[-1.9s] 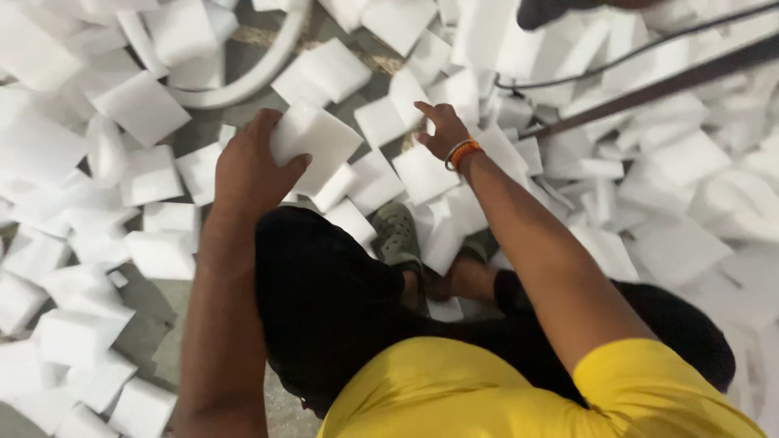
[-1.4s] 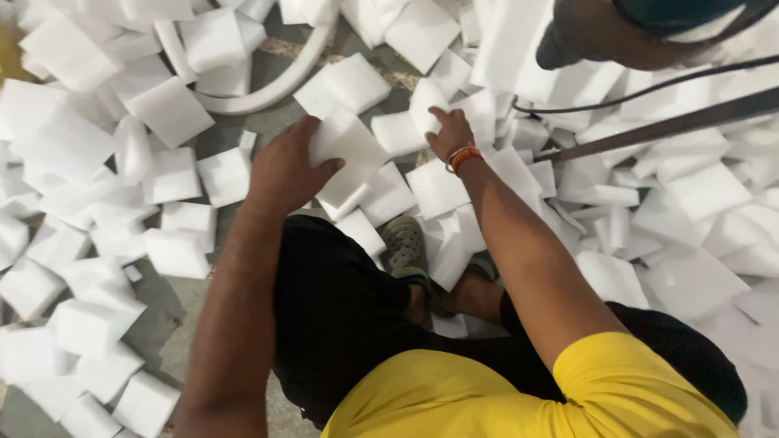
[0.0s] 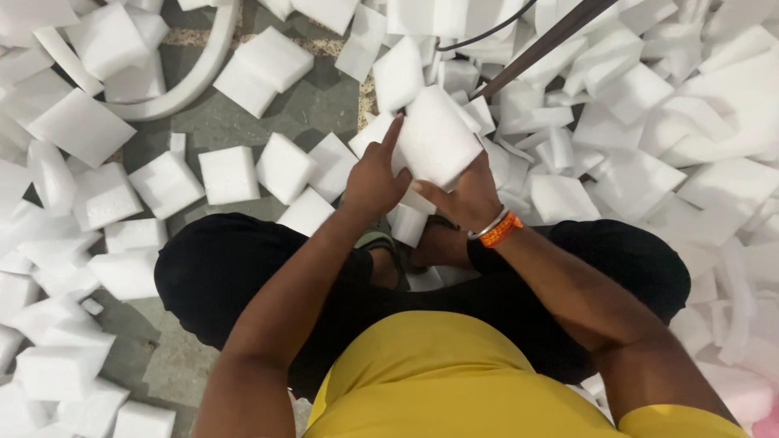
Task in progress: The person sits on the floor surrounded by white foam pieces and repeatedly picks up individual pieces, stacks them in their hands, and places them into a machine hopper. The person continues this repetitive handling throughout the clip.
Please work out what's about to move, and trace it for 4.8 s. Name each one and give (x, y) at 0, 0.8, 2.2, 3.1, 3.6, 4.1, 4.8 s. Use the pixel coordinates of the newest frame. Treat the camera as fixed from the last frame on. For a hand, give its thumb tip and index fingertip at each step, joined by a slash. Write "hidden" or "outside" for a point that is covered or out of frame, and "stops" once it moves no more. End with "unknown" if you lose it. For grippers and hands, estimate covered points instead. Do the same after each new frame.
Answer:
flat white foam square: (405, 158) (407, 133) (403, 9) (404, 47) (412, 88) (413, 101) (404, 53)
L-shaped white foam piece: (439, 136) (467, 129) (474, 6) (465, 36) (463, 76) (467, 98) (459, 49)
left hand: (408, 175)/(394, 116) (412, 144)/(392, 89) outside (397, 19)/outside (408, 69)/(398, 33) (443, 156)/(390, 56) (398, 47)/(390, 20)
right hand: (418, 186)/(431, 142) (481, 144)/(510, 86) outside (483, 25)/outside (482, 66)/(495, 27) (497, 82)/(493, 51) (479, 36)/outside

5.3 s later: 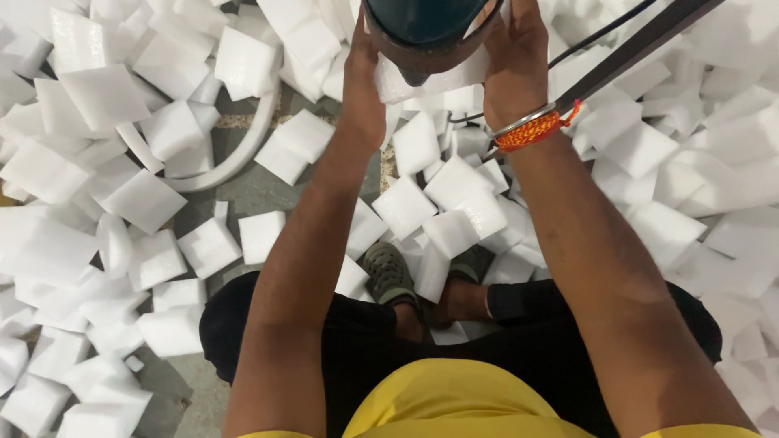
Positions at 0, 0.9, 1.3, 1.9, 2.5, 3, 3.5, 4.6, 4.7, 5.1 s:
flat white foam square: (389, 80) (396, 161) (403, 185) (368, 153) (388, 79) (372, 82) (378, 137) hidden hidden hidden
L-shaped white foam piece: (448, 83) (445, 150) (447, 179) (422, 134) (446, 80) (432, 83) (430, 140) hidden hidden hidden
flat white foam square: hidden hidden hidden hidden hidden hidden hidden hidden (286, 338) (272, 326)
left hand: (359, 40)/outside (388, 154)/(377, 120) (423, 239)/(390, 148) (331, 150)/(372, 137) (370, 60)/(348, 29) (350, 78)/(351, 47) (395, 181)/(370, 119) outside outside (301, 328)/(255, 310)
right hand: (483, 16)/outside (453, 146)/(477, 109) (465, 162)/(453, 147) (444, 189)/(456, 140) (478, 65)/(475, 55) (447, 83)/(458, 53) (438, 205)/(454, 182) (421, 227)/(422, 212) (424, 231)/(426, 217) (428, 243)/(431, 226)

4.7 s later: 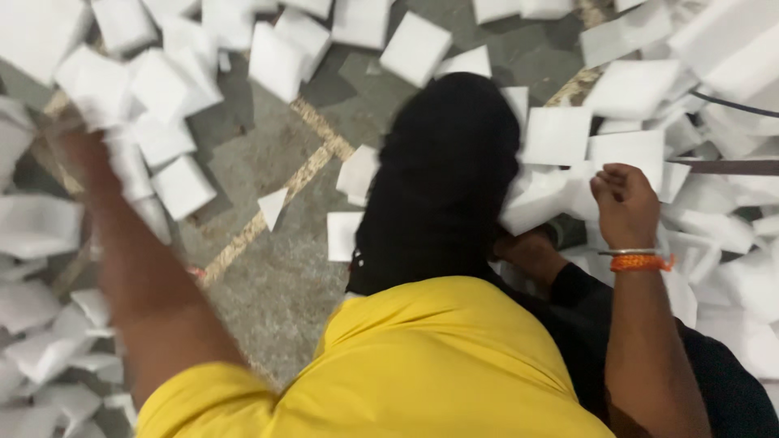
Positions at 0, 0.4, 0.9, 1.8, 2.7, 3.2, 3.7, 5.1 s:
flat white foam square: (359, 173) (356, 153) (381, 124) (458, 37) (554, 209) (583, 168) (689, 118) (631, 148)
L-shaped white foam piece: hidden hidden hidden hidden outside outside (767, 189) (729, 193)
left hand: (207, 163)/(172, 146) (381, 175)/(354, 128) (443, 121)/(428, 88) (466, 25)/outside (581, 209)/(608, 165) (614, 151)/(611, 93) (694, 135)/(677, 52) (661, 155)/(659, 110)
right hand: (595, 182)/(605, 171) (578, 194)/(590, 183) (579, 202)/(593, 188) (661, 231)/(655, 230) (753, 188)/(775, 189) outside outside (741, 198)/outside

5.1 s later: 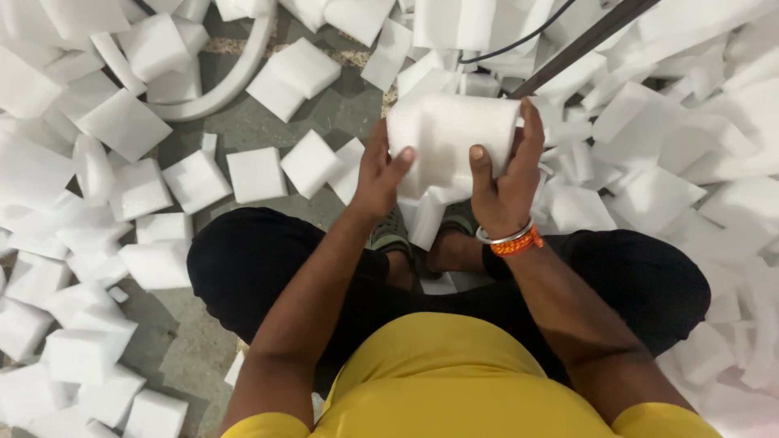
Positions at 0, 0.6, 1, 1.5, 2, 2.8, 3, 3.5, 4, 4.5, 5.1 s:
flat white foam square: (407, 146) (411, 140) (412, 114) (416, 79) (426, 6) (424, 81) (429, 101) (431, 94) (431, 62) outside (436, 37)
L-shaped white foam piece: (469, 144) (473, 142) (471, 132) (477, 76) (495, 5) (477, 73) (479, 95) (481, 90) (482, 67) outside (495, 33)
left hand: (415, 144)/(404, 107) (423, 164)/(397, 95) (432, 138)/(395, 75) (410, 66)/(419, 61) outside (416, 60)/(414, 22) (426, 86)/(413, 45) (443, 109)/(410, 49) (427, 79)/(413, 34) outside (429, 43)/outside
right hand: (476, 144)/(527, 101) (491, 139)/(524, 98) (494, 125)/(515, 88) (504, 52)/(499, 39) outside (490, 53)/(505, 20) (492, 71)/(492, 53) (512, 88)/(522, 44) (501, 54)/(508, 24) outside (510, 22)/outside

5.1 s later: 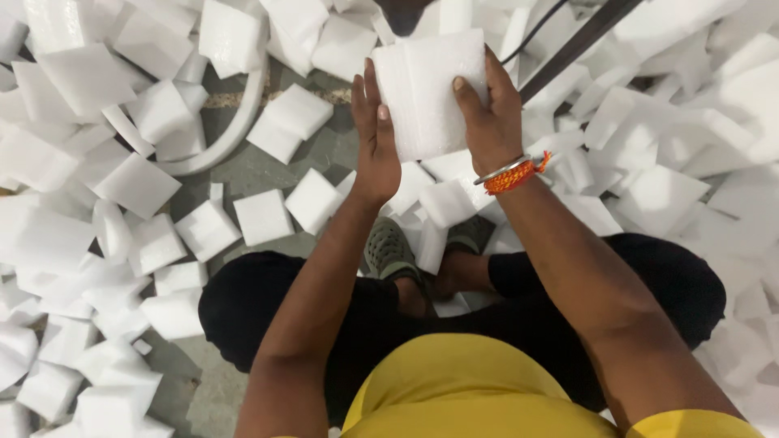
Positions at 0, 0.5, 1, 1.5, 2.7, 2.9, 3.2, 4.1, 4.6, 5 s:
flat white foam square: (391, 102) (403, 159) (375, 135) (351, 58) (309, 147) (156, 252) outside hidden hidden hidden
L-shaped white foam piece: (446, 92) (447, 148) (426, 105) (429, 51) (348, 127) (163, 207) (39, 427) hidden hidden hidden
flat white foam square: (312, 201) (312, 201) (312, 201) (312, 201) (312, 201) (306, 198) (302, 195) (293, 190) (284, 164) (356, 163)
left hand: (383, 109)/(371, 67) (418, 201)/(385, 124) (339, 114)/(392, 119) (313, 38)/(382, 40) (293, 167)/(264, 142) (117, 264)/(108, 259) outside (314, 212)/(295, 179) (282, 182)/(257, 161) (321, 188)/(308, 127)
right hand: (457, 82)/(467, 38) (464, 132)/(455, 119) (448, 163)/(460, 106) (465, 29)/(468, 5) (386, 174)/(402, 121) (376, 199)/(371, 168) (394, 192)/(394, 177) (449, 205)/(455, 184) (527, 180)/(534, 167) (608, 99)/(641, 79)

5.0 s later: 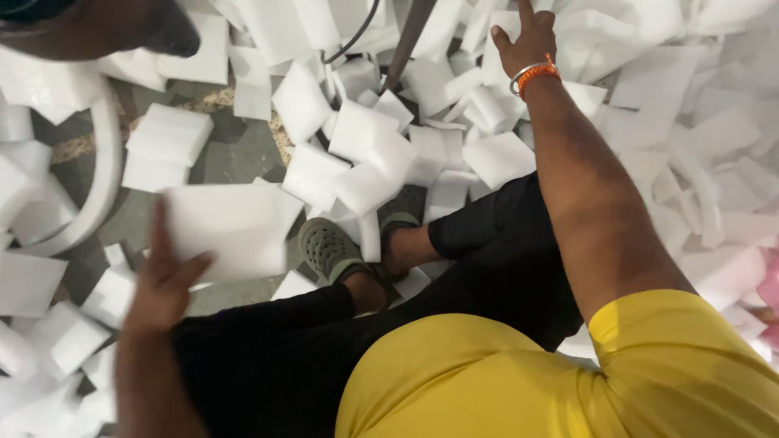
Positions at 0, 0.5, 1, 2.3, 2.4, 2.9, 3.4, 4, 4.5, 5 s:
flat white foam square: (226, 231) (266, 220) (238, 201) (246, 196) (251, 204) (256, 219) (249, 216) (190, 97) (168, 72) (202, 132)
L-shaped white foam piece: (577, 105) (563, 91) (494, 105) (282, 226) (270, 229) (263, 246) (264, 234) (177, 98) (117, 71) (168, 147)
left hand: (209, 255)/(158, 192) (244, 241)/(205, 179) (233, 215)/(192, 192) (263, 214)/(207, 189) (273, 224)/(232, 184) (284, 239)/(236, 173) (263, 222)/(218, 170) (177, 92)/(187, 50) (88, 15)/outside (180, 121)/(140, 64)
right hand: (497, 30)/outside (483, 75)/(512, 49) (480, 71)/(499, 56) (346, 190)/(357, 119) (337, 194)/(349, 130) (337, 205)/(337, 139) (338, 190)/(331, 133) (285, 36)/(259, 1) outside (287, 73)/(285, 10)

